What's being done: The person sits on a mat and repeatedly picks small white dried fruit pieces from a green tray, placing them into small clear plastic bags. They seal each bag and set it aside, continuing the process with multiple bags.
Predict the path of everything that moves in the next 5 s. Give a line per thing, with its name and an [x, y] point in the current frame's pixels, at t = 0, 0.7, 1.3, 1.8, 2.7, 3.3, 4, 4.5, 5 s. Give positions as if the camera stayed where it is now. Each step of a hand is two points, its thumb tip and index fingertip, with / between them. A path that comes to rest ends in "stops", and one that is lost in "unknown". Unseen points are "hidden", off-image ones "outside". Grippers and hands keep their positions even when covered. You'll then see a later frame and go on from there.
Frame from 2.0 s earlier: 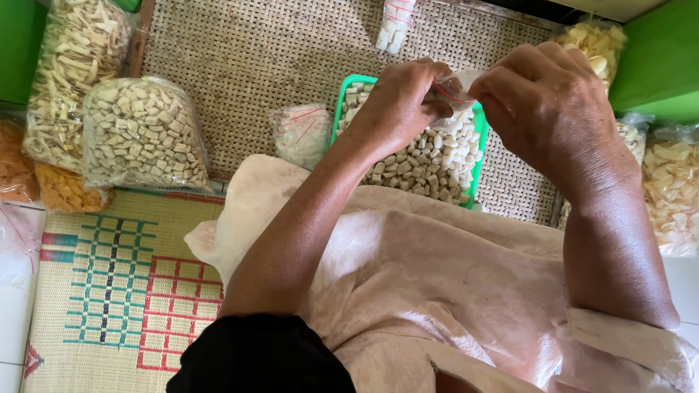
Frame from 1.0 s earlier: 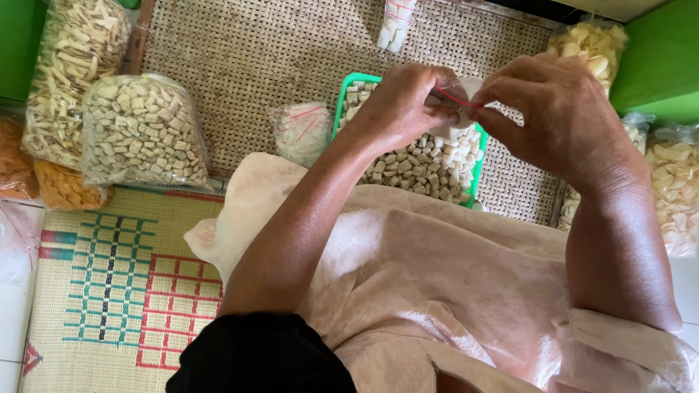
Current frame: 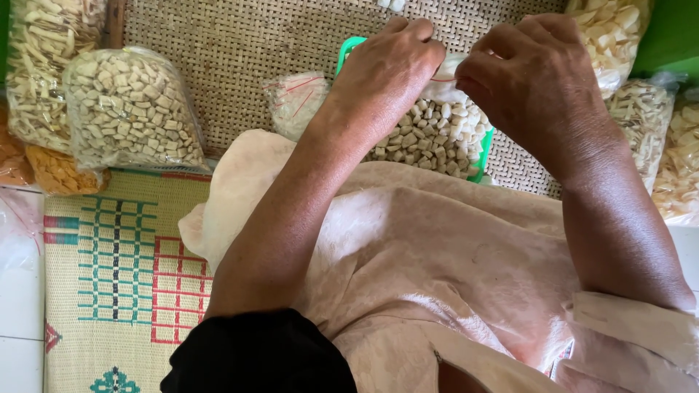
small clear zip bag with red seal: [446, 82] [432, 51] [433, 47] [437, 64] [438, 88] [445, 101] [460, 83] [456, 88] [457, 90]
small white dried fruit piece: hidden hidden hidden hidden [498, 57] [455, 76] hidden hidden hidden
left hand: [411, 84]/[429, 66] [395, 51]/[408, 26] [397, 47]/[409, 27] [399, 74]/[417, 36] [412, 81]/[419, 76] [420, 79]/[428, 81] [428, 74]/[432, 77] [407, 80]/[432, 82] [412, 76]/[436, 76]
right hand: [457, 75]/[471, 78] [459, 63]/[458, 57] [410, 107]/[413, 93] [441, 90]/[440, 88] [502, 62]/[512, 41] [460, 73]/[456, 70] [461, 87]/[467, 56] [453, 95]/[468, 69] [458, 83]/[465, 72]

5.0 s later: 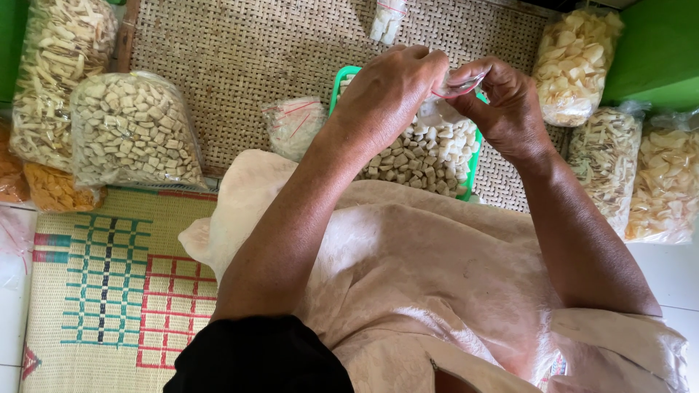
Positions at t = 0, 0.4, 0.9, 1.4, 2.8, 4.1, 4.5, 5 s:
small clear zip bag with red seal: [444, 99] [449, 95] [443, 84] [425, 77] [425, 99] [433, 99] [437, 97] [433, 94]
left hand: [405, 88]/[426, 87] [415, 80]/[429, 85] [412, 73]/[413, 78] [395, 70]/[398, 74] [401, 78]/[410, 80] [418, 86]/[420, 77] [408, 81]/[416, 77] [403, 77]/[414, 76]
right hand: [446, 94]/[451, 84] [446, 90]/[450, 81] [471, 81]/[466, 41] [419, 129]/[401, 127] [443, 73]/[446, 70] [462, 79]/[441, 70] [471, 74]/[444, 62] [462, 72]/[435, 71]

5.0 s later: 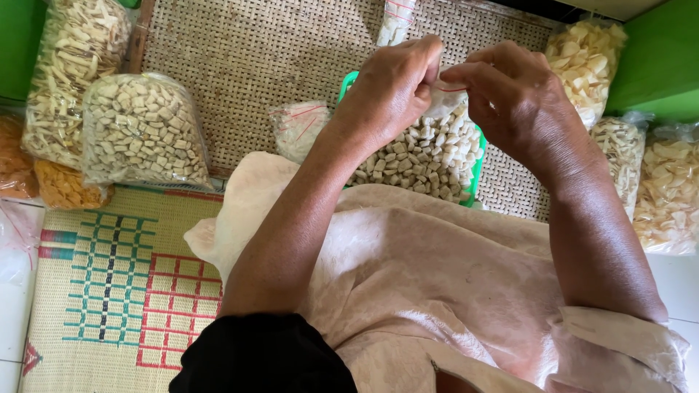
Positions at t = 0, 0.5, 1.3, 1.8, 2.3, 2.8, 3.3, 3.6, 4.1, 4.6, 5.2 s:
small clear zip bag with red seal: [446, 99] [440, 101] [442, 107] [435, 119] [459, 17] [389, 65] [388, 51] stops
left hand: [414, 83]/[426, 83] [417, 84]/[424, 84] [432, 94]/[442, 69] [435, 88]/[439, 88] [363, 5]/outside [250, 114]/[197, 77] [232, 145]/[176, 113] [224, 137]/[169, 105] [202, 96]/[162, 63] [198, 85]/[160, 46] [202, 85]/[167, 48]
right hand: [472, 79]/[447, 77] [451, 94]/[451, 77] [456, 92]/[466, 90] [459, 100]/[464, 90] outside [405, 61]/[400, 64] [399, 65]/[396, 52] [374, 61]/[373, 61] [295, 154]/[287, 149] [299, 161]/[297, 157] [294, 149]/[299, 148]

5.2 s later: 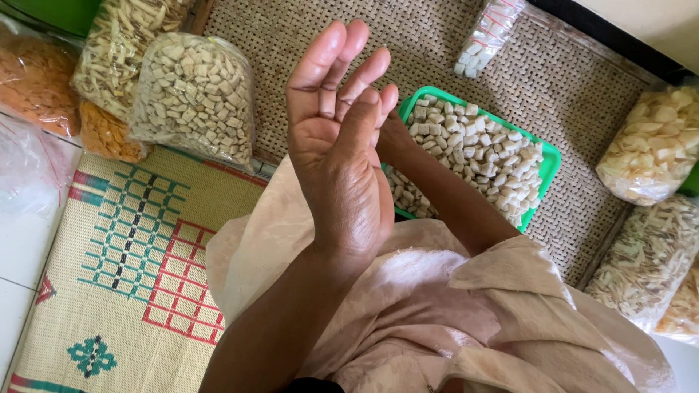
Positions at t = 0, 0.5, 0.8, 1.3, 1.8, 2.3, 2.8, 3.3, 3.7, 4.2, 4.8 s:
small clear zip bag with red seal: hidden hidden [512, 165] [570, 197] [604, 226] [622, 207] [633, 209] [625, 209] [616, 201] [578, 210] [560, 154]
left hand: [373, 92]/[337, 35] [420, 83]/[391, 26] [530, 146]/[535, 57] [593, 185]/[593, 172] [639, 212]/[639, 196] [621, 215]/[613, 201] [620, 226]/[608, 200] [608, 216]/[650, 209] [572, 190]/[597, 193] [557, 200]/[558, 194] [517, 154]/[528, 142]
right hand: [361, 139]/[365, 140] [401, 129]/[394, 132] [520, 154]/[520, 127] outside [640, 213]/[650, 204] outside [642, 231]/[664, 220] [632, 212]/[650, 213] [633, 208]/[647, 215] [595, 219]/[577, 215] [509, 140]/[502, 126]

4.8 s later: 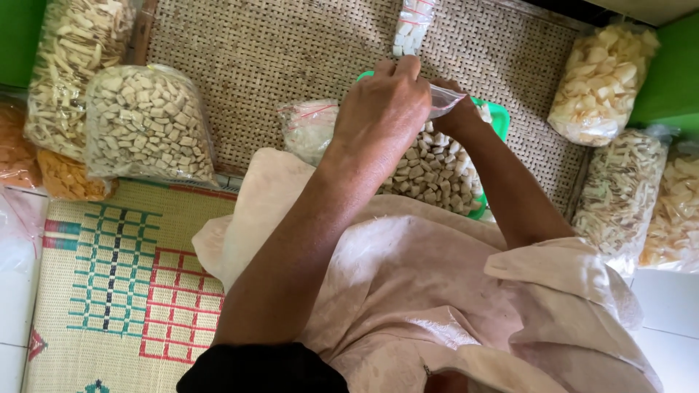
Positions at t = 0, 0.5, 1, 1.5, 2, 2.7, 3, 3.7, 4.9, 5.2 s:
small clear zip bag with red seal: [441, 103] [441, 102] [445, 102] [447, 101] [452, 113] [456, 129] [456, 130] [458, 116] [444, 93] [444, 91]
small white dried fruit piece: hidden hidden hidden hidden [500, 109] [472, 110] hidden hidden hidden hidden
left hand: [406, 111]/[410, 97] [403, 111]/[408, 100] [401, 109]/[410, 100] [417, 116]/[416, 101] [419, 122]/[422, 108] [424, 127]/[439, 121] [420, 124]/[445, 110] [427, 112]/[440, 106] [408, 112]/[422, 87] [407, 113]/[422, 88]
right hand: [431, 107]/[422, 95] [434, 123]/[431, 118] [423, 133]/[421, 113] [422, 137]/[422, 132] [504, 120]/[502, 104] [475, 116]/[487, 102] [482, 115]/[477, 104] [453, 136]/[450, 124] [426, 132]/[425, 123] [423, 132]/[426, 124]

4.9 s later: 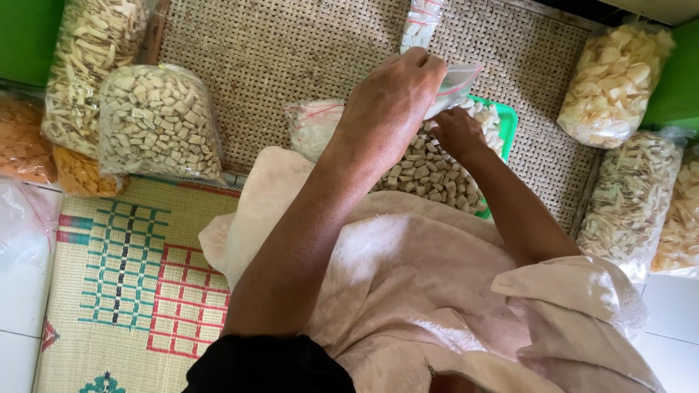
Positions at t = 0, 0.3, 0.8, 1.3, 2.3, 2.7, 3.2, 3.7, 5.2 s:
small clear zip bag with red seal: [451, 88] [451, 87] [452, 92] [457, 113] [458, 128] [455, 131] [451, 100] [453, 84] [456, 96]
left hand: [415, 108]/[430, 83] [414, 109]/[429, 84] [415, 114]/[430, 88] [414, 120]/[439, 101] [440, 127]/[452, 103] [449, 135]/[454, 108] [419, 100]/[437, 83] [409, 97]/[432, 80] [419, 101]/[441, 80]
right hand: [433, 130]/[433, 121] [431, 131]/[433, 123] [434, 131]/[433, 124] [505, 93]/[526, 70] [494, 130]/[452, 124] [489, 132]/[451, 126] [524, 76]/[500, 69] [445, 127]/[444, 118] [523, 90]/[518, 58]

